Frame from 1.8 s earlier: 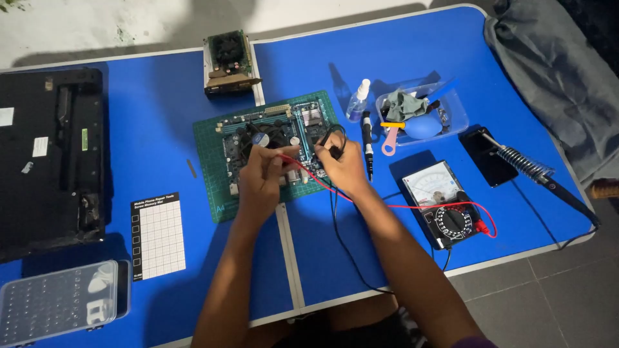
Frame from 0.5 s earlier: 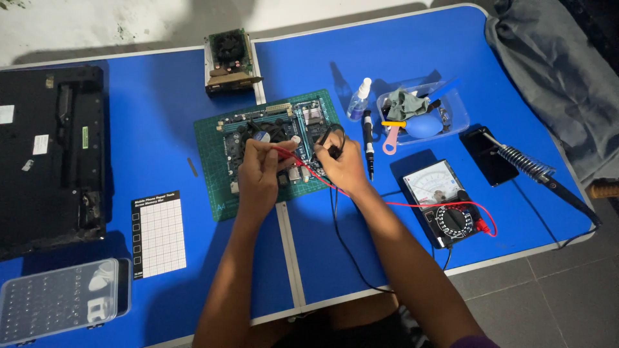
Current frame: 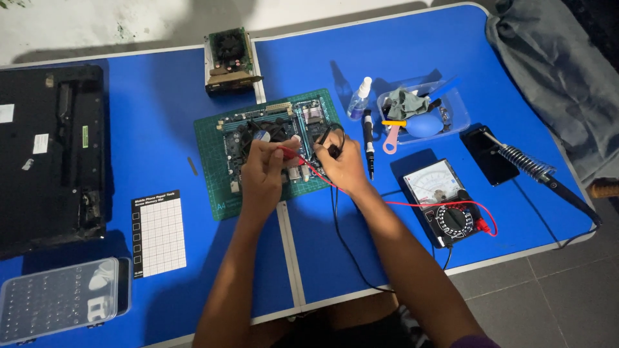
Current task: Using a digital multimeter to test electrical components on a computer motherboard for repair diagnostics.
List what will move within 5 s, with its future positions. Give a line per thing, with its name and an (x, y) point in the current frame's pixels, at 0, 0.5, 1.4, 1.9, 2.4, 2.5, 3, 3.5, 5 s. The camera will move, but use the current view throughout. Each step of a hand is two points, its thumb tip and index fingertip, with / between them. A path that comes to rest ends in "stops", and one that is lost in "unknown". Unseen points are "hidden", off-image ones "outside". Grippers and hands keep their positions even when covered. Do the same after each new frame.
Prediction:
red multimeter probe: (285, 153) (289, 155) (287, 154) (286, 157) (280, 161) (276, 161) (263, 164) (255, 166) (255, 171)
black multimeter probe: (333, 150) (332, 150) (333, 149) (331, 152) (333, 151) (335, 151) (312, 170) stops
left hand: (279, 149)/(283, 148) (283, 152)/(286, 149) (278, 151)/(282, 148) (276, 154)/(280, 149) (270, 154)/(274, 152) (264, 155)/(268, 154) (251, 151)/(257, 155) (247, 151)/(253, 155) (247, 154)/(252, 158)
right hand: (318, 146)/(323, 153) (318, 147)/(323, 154) (315, 141)/(314, 143) (311, 148)/(313, 148) (317, 141)/(319, 150) (317, 143)/(320, 152) (295, 171)/(289, 154) (303, 168)/(298, 147) (295, 161)/(290, 159)

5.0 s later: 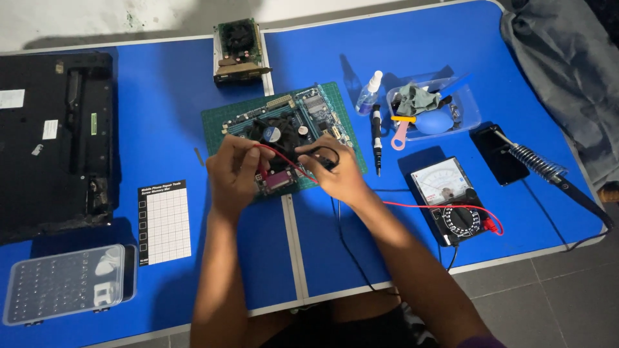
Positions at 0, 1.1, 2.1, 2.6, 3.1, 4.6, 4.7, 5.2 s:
red multimeter probe: (262, 161) (264, 162) (270, 157) (287, 158) (287, 158) (286, 159) (286, 159) (269, 155)
left hand: (255, 145)/(259, 148) (257, 148)/(261, 151) (262, 145)/(266, 150) (277, 147)/(283, 154) (280, 151)/(284, 155) (278, 149)/(282, 153) (277, 151)/(279, 153) (268, 153)/(274, 158)
right hand: (303, 153)/(298, 151) (295, 157)/(295, 155) (301, 153)/(304, 158) (300, 152)/(308, 166) (299, 155)/(304, 164) (298, 153)/(303, 162) (300, 151)/(300, 156) (309, 160)/(303, 147)

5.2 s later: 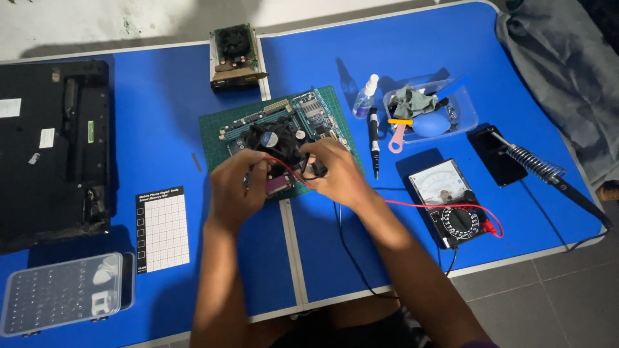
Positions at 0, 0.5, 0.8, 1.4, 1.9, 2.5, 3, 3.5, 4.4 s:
computer motherboard with fan: (280, 143) (278, 143) (280, 141) (278, 141) (279, 147) (272, 145) (266, 145) stops
red multimeter probe: (267, 160) (261, 160) (257, 159) (264, 165) (280, 169) (282, 167) (287, 162) stops
black multimeter probe: (317, 168) (329, 146) (323, 161) (319, 166) (323, 170) (328, 159) (326, 150) (324, 147) (335, 146)
left hand: (266, 158)/(272, 163) (255, 154)/(261, 162) (250, 153)/(256, 160) (257, 154)/(264, 162) (275, 160)/(279, 165) (274, 158)/(278, 160) (278, 155)/(285, 156) (281, 154)/(287, 156) (273, 154)/(280, 154)
right hand: (308, 165)/(301, 151) (320, 151)/(322, 131) (306, 175)/(313, 148) (307, 181)/(302, 150) (314, 185)/(304, 153) (313, 171)/(306, 140) (308, 164)/(302, 131) (306, 164)/(304, 127) (313, 139)/(309, 134)

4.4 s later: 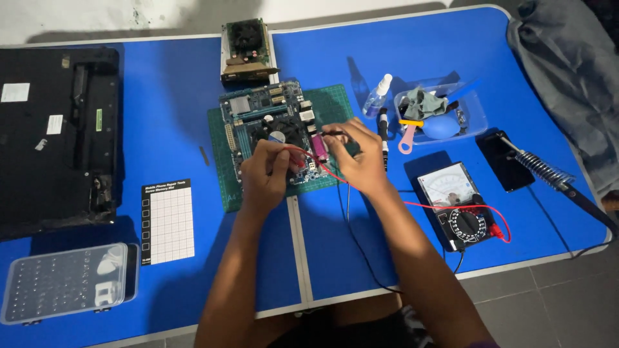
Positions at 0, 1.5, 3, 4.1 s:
black multimeter probe: (347, 144) (330, 159) (333, 155) (328, 164)
right hand: (325, 136)/(321, 131) (315, 153)/(321, 166) (312, 151)/(320, 161) (312, 160)/(314, 168)

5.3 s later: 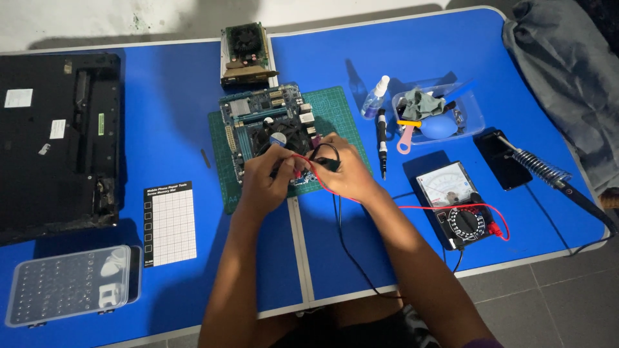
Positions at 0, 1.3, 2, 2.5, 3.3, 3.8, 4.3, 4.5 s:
right hand: (308, 161)/(313, 169) (307, 160)/(316, 170) (316, 158)/(326, 163) (318, 156)/(326, 165) (319, 156)/(327, 165) (319, 158)/(328, 166) (319, 158)/(325, 162) (316, 160)/(322, 164)

